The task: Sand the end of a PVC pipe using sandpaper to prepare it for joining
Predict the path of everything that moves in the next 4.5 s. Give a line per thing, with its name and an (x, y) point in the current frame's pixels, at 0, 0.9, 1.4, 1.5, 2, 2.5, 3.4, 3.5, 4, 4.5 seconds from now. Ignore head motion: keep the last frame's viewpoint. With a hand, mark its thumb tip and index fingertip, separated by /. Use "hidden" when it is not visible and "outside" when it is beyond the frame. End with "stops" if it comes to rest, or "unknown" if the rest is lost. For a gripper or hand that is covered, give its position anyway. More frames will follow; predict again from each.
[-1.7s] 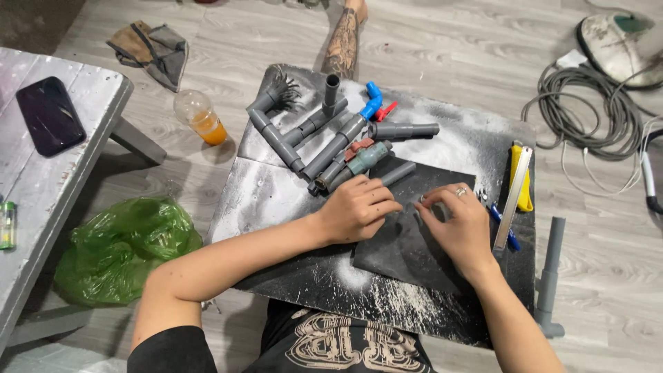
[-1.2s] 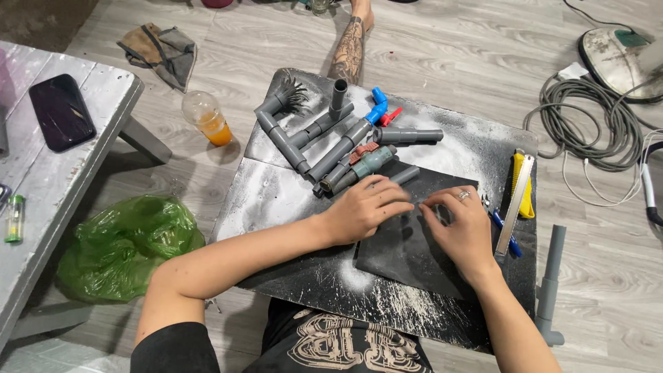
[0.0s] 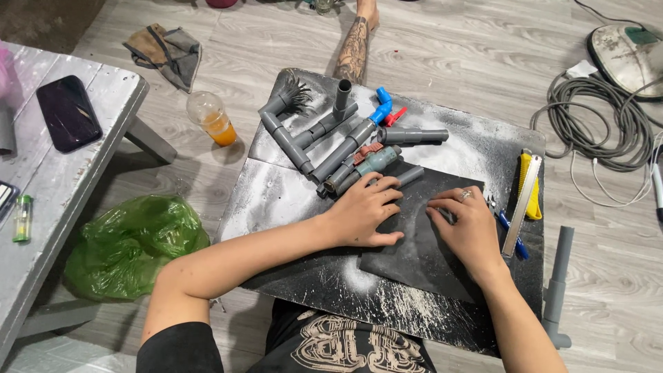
right hand: (430, 209)/(431, 207) (429, 214)/(430, 212) (427, 224)/(431, 220) (428, 217)/(432, 214) (428, 222)/(433, 218) (424, 221)/(429, 220) (420, 217)/(428, 216) (424, 222)/(433, 220) (427, 220)/(433, 215) (426, 218)/(429, 214)

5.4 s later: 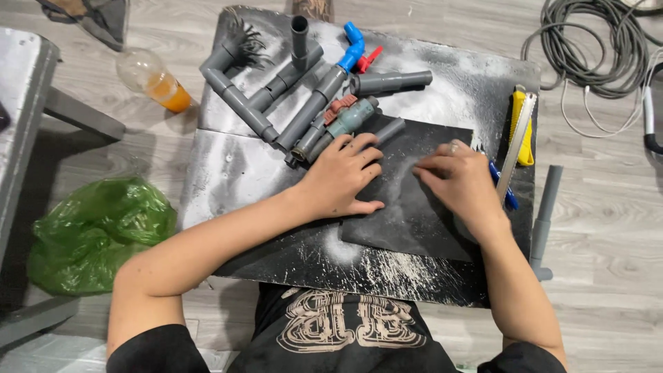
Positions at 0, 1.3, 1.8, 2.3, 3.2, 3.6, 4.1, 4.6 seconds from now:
right hand: (415, 176)/(415, 172) (401, 175)/(407, 172) (405, 171)/(409, 169) (402, 174)/(408, 172) (406, 169)/(410, 167) (401, 170)/(404, 167) (405, 169)/(408, 167) (406, 166)/(408, 165)

